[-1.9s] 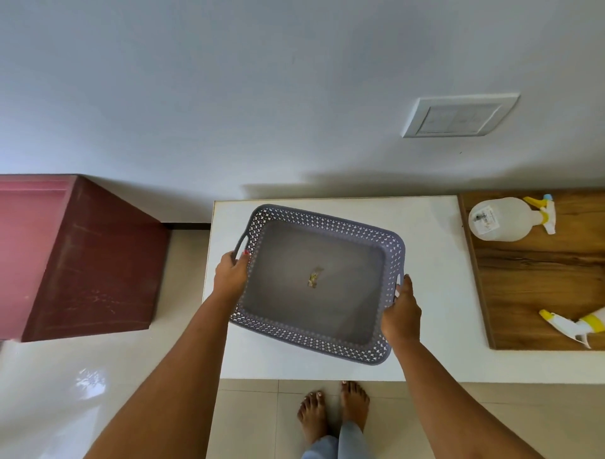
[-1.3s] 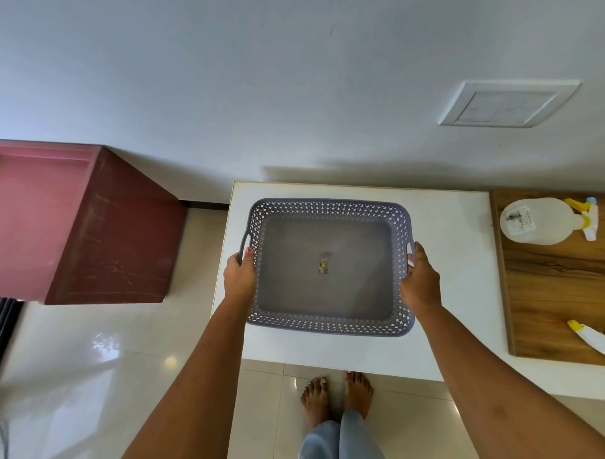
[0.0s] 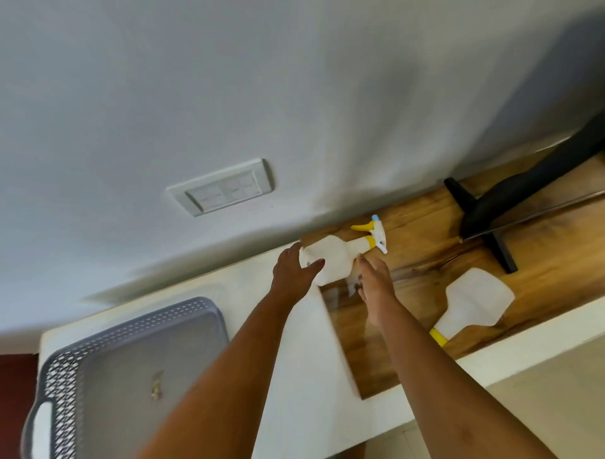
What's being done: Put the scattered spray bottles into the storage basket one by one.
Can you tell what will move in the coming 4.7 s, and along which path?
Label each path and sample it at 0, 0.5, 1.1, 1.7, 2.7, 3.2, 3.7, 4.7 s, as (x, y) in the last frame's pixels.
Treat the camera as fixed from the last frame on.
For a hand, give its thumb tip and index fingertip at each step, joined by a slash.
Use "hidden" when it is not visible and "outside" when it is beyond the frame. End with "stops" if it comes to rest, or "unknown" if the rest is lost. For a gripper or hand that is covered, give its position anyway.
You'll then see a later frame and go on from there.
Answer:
spray bottle with blue nozzle and yellow trigger: (338, 256) (336, 258) (182, 318) (65, 379) (67, 382) stops
spray bottle with yellow nozzle and collar: (470, 305) (470, 305) (470, 305) (470, 305) (470, 305) (470, 305) (470, 305) (341, 295)
left hand: (322, 258)/(302, 241) (341, 267)/(311, 247) (151, 360)/(143, 328) (34, 419)/(40, 396) (35, 426)/(30, 405) (189, 394)/(190, 384) (395, 367)/(402, 357) (338, 339)/(324, 313)
right hand: (359, 254)/(371, 257) (341, 254)/(341, 259) (170, 314)/(187, 296) (30, 402)/(65, 360) (52, 416)/(76, 362) (238, 366)/(246, 331) (455, 384)/(453, 339) (329, 305)/(334, 280)

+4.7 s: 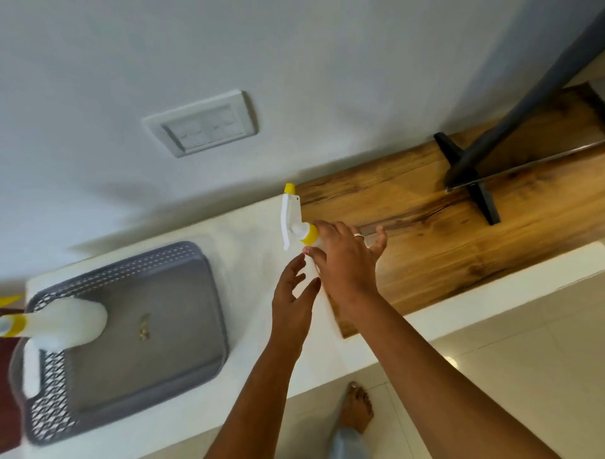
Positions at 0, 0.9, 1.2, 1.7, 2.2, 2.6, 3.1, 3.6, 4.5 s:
spray bottle with yellow nozzle and collar: (323, 241) (18, 391) (17, 405) (27, 400) (42, 397) (52, 394) stops
left hand: (317, 275)/(304, 253) (24, 404)/(9, 383) (21, 423)/(13, 399) (28, 420)/(18, 397) (43, 417)/(31, 397) (51, 436)/(12, 422) (111, 431)/(97, 413) outside/(307, 434) outside
right hand: (308, 242)/(314, 219) outside/(5, 369) outside/(0, 396) (7, 419)/(8, 390) (19, 417)/(22, 386) (66, 409)/(70, 359) (120, 393)/(134, 349) (315, 422)/(326, 385) outside

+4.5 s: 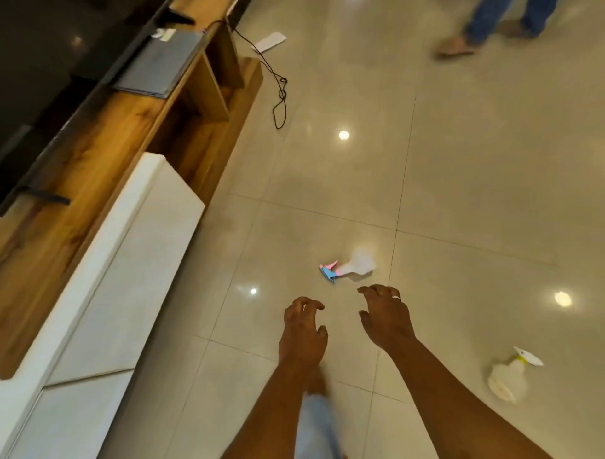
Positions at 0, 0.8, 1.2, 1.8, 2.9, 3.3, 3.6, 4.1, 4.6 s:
spray bottle with blue head and pink trigger: (353, 267) (353, 267) (357, 268) (243, 262) outside outside outside outside outside
left hand: (322, 322)/(324, 302) (337, 280)/(331, 274) (329, 281)/(324, 278) (253, 268)/(231, 263) outside outside outside outside outside
right hand: (361, 307)/(360, 283) (352, 272)/(344, 263) (344, 277)/(339, 270) (238, 264)/(226, 262) outside outside outside outside outside

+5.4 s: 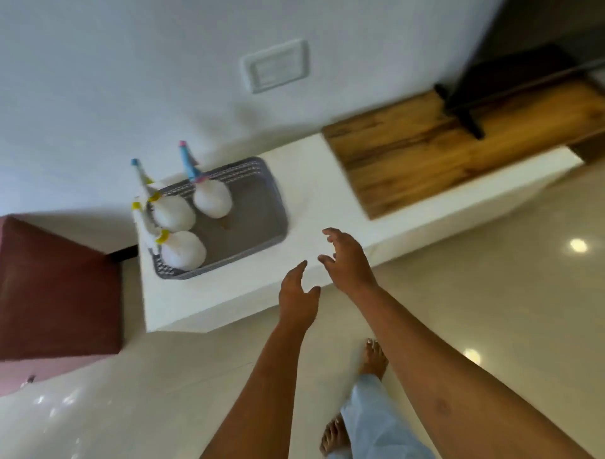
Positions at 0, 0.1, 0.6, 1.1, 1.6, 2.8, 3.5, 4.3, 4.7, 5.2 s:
spray bottle with white head and yellow collar: hidden hidden outside outside outside outside outside (289, 289) (223, 216) (219, 209)
left hand: (319, 285)/(306, 259) (362, 306)/(351, 275) outside outside outside outside outside (249, 291)/(251, 279) (212, 230)/(208, 226) (224, 222)/(214, 216)
right hand: (321, 256)/(324, 231) (368, 275)/(372, 249) outside outside outside outside outside (262, 263)/(267, 236) (207, 201)/(215, 184) (202, 204)/(213, 190)

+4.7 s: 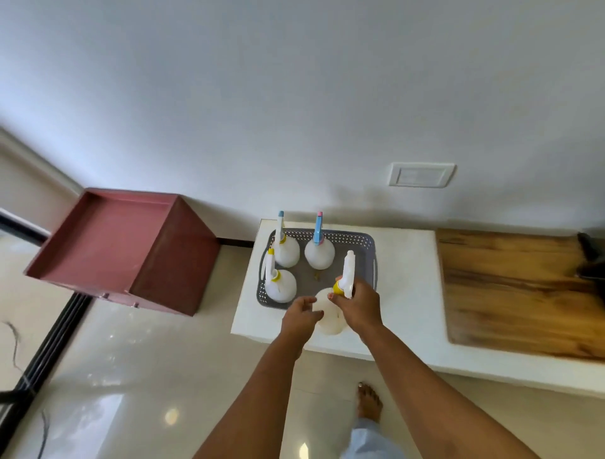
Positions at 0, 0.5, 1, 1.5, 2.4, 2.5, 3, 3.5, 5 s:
spray bottle with white head and yellow collar: (333, 303) (325, 278) (318, 275) (317, 277) (318, 282) stops
left hand: (321, 313)/(317, 303) (327, 297)/(319, 282) (316, 284)/(315, 272) (313, 290)/(312, 274) (313, 293)/(311, 278) (313, 294)/(311, 278) (311, 293)/(306, 279) (287, 334)/(285, 316) outside
right hand: (329, 295)/(338, 279) (317, 274)/(329, 264) (311, 269)/(318, 264) (310, 275)/(319, 266) (309, 282)/(320, 271) (309, 283)/(320, 272) (316, 299)/(326, 279) (311, 334)/(310, 325) outside

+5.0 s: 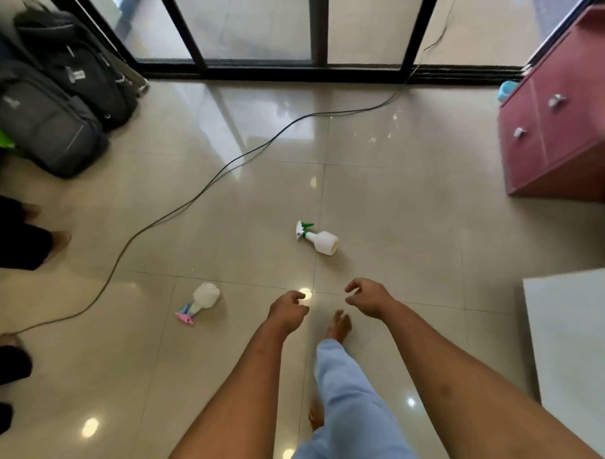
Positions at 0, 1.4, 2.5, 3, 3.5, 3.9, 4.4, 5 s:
spray bottle with green trigger and collar: (320, 240) (317, 242) outside hidden hidden outside outside outside
left hand: (305, 308)/(304, 295) (305, 248)/(304, 247) outside unknown
right hand: (347, 298)/(346, 291) (320, 253)/(324, 231) outside unknown

